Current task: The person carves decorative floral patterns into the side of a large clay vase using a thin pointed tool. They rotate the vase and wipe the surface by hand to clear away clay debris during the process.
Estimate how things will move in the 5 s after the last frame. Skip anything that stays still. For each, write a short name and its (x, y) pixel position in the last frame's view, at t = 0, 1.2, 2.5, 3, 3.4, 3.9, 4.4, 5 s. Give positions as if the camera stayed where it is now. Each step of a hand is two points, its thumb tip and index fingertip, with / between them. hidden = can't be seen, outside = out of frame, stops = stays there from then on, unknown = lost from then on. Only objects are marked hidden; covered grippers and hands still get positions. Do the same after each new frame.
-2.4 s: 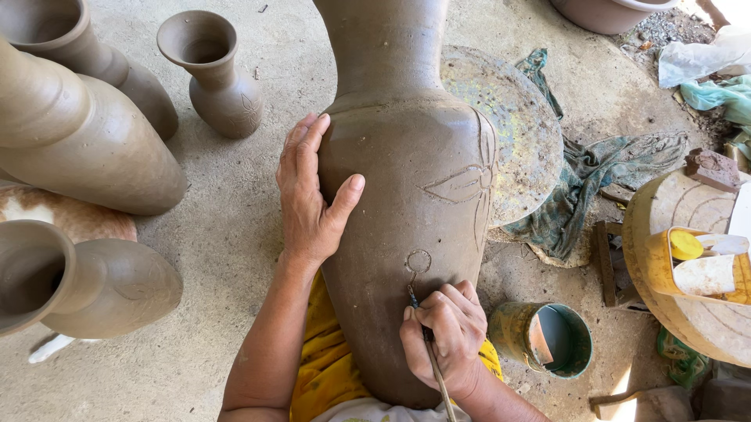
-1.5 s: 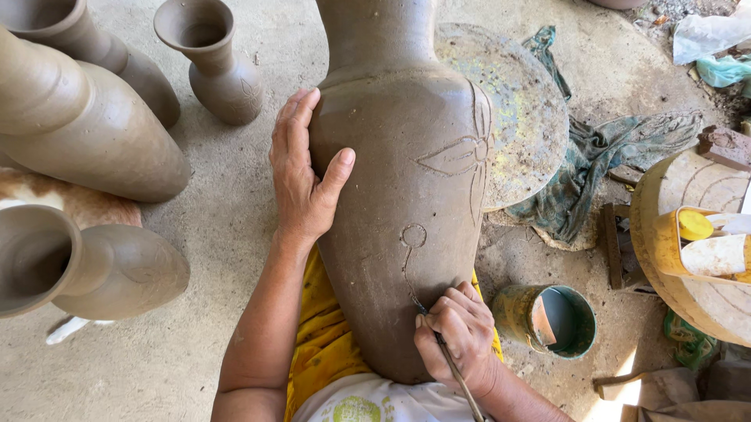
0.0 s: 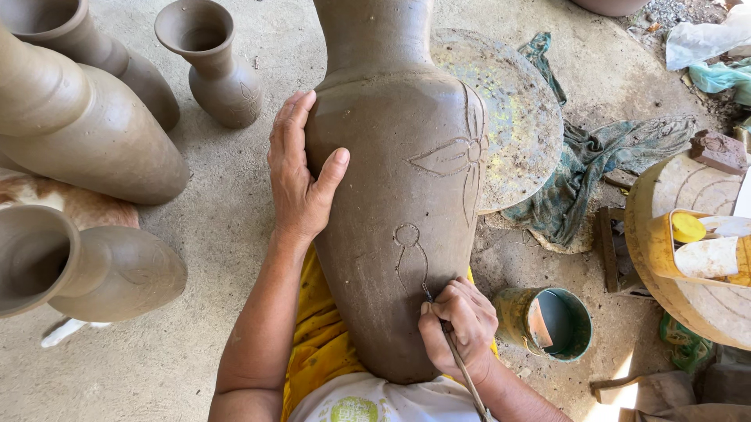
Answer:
large clay vase with carved flowers: (392, 164) (389, 165) (394, 182) (392, 177) stops
thin pointed carving tool: (456, 355) (429, 344) (472, 170) (447, 176) (416, 174) (417, 149) (457, 120) (480, 99)
left hand: (348, 154)/(310, 96) (347, 153)/(309, 96) (317, 104)/(326, 67) (346, 104)/(340, 81) stops
right hand: (430, 302)/(439, 314) (404, 289)/(418, 303) (420, 228)/(427, 210) (405, 231)/(408, 210) (399, 232)/(401, 212) (394, 209)/(395, 190) (403, 174)/(412, 154) (415, 137)/(427, 123)

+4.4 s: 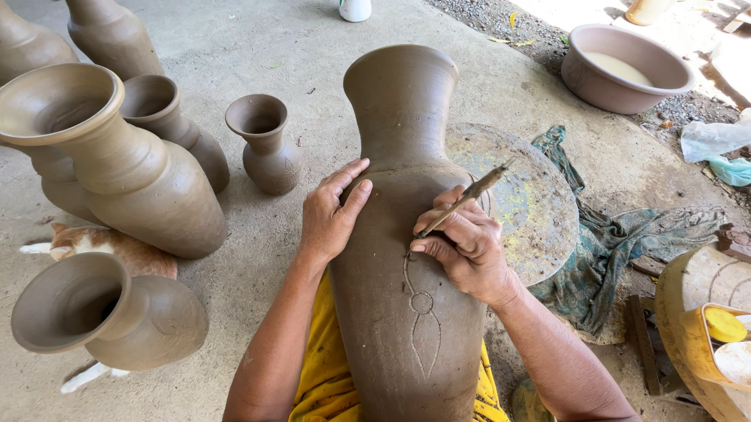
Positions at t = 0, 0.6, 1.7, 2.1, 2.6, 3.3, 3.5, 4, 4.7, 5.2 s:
large clay vase with carved flowers: (405, 244) (405, 242) (408, 245) (406, 245) (406, 245) (407, 238) (409, 237) (411, 235) stops
thin pointed carving tool: (461, 203) (482, 187) (496, 236) (494, 205) (520, 152) (503, 308) (500, 308) (505, 309) (525, 318) (523, 313)
left hand: (370, 183)/(364, 163) (369, 181)/(363, 163) (372, 185)/(366, 164) (371, 186)/(365, 167) (365, 191)/(364, 169) (384, 211)/(371, 167) stops
right hand: (414, 246)/(421, 229) (425, 214)/(436, 204) (439, 274)/(444, 262) (434, 252)/(444, 237) (449, 180)/(454, 176) (441, 302)/(454, 294) (439, 301)/(452, 293) (442, 301)/(456, 292) (469, 299)/(482, 297) (482, 301)/(492, 301)

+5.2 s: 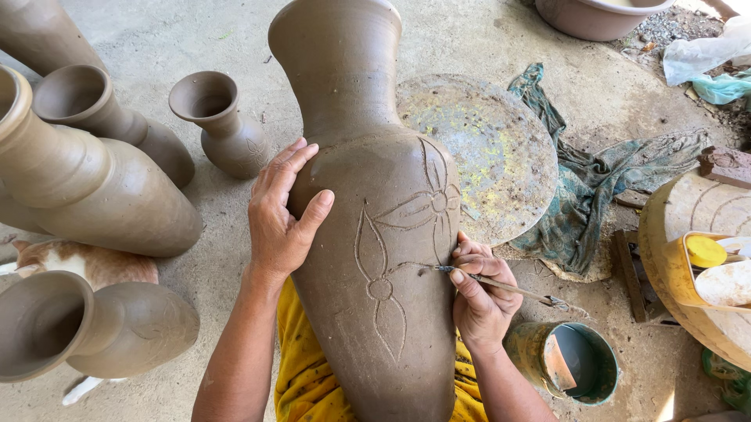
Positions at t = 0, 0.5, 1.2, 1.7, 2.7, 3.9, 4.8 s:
large clay vase with carved flowers: (368, 211) (369, 210) (369, 210) (366, 210) (363, 216) (364, 227) (316, 248)
thin pointed carving tool: (495, 282) (499, 323) (497, 328) (496, 293) (559, 269) (465, 176) (485, 361)
left hand: (332, 193)/(313, 151) (334, 190)/(314, 149) (334, 193)/(315, 150) (333, 193)/(313, 150) (442, 399)/(437, 325) (263, 186)/(264, 153) (226, 193)/(253, 185)
right hand: (453, 275)/(464, 274) (422, 306)/(437, 301) (418, 305)/(429, 300) (441, 291)/(456, 286) (521, 246)/(523, 242) (407, 211)/(395, 209) (459, 337)/(440, 319)

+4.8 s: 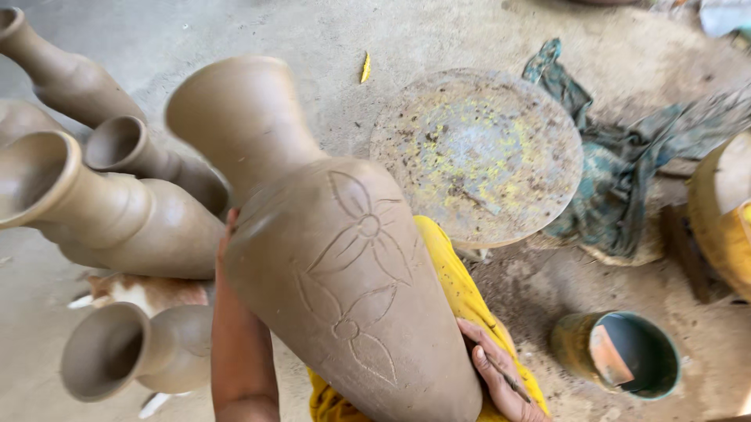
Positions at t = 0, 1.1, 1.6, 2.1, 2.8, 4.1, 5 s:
large clay vase with carved flowers: (329, 258) (344, 270) (338, 261) (333, 262) (346, 250) (342, 247) (345, 243)
thin pointed carving tool: (502, 373) (525, 209) (521, 309) (574, 301) (475, 378) (469, 375) (462, 370)
left hand: (241, 207)/(268, 197) (274, 317)/(286, 290) (279, 314)/(293, 306) (409, 341)/(387, 293) (421, 324)/(400, 274) (416, 310)/(404, 272) (415, 291)/(401, 250)
right hand: (474, 348)/(456, 327) (525, 191)/(513, 203) (513, 245)/(509, 232) (580, 254)/(546, 232) (444, 324)/(456, 324) (441, 318)/(452, 325) (432, 312)/(444, 325)

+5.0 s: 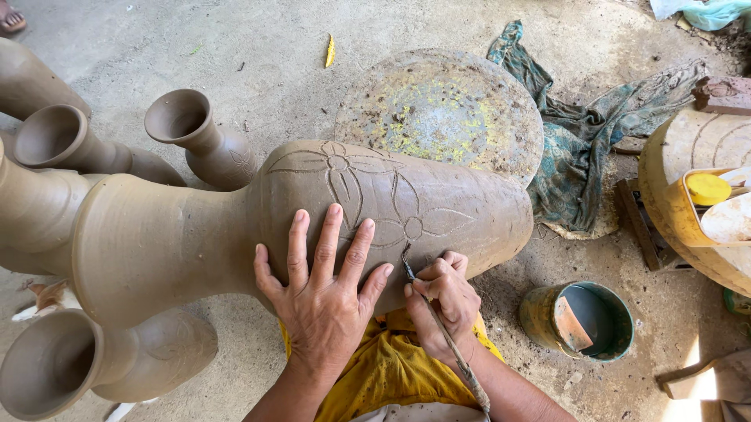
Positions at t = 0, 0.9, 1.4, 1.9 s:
thin pointed carving tool: (446, 335) (466, 341) (476, 303) (465, 317)
left hand: (388, 265)/(367, 226) (384, 248)/(364, 207) (384, 263)/(363, 223) (382, 258)/(361, 220)
right hand: (410, 284)/(423, 294) (425, 295)/(436, 302) (434, 256)/(446, 264) (429, 259)/(441, 270)

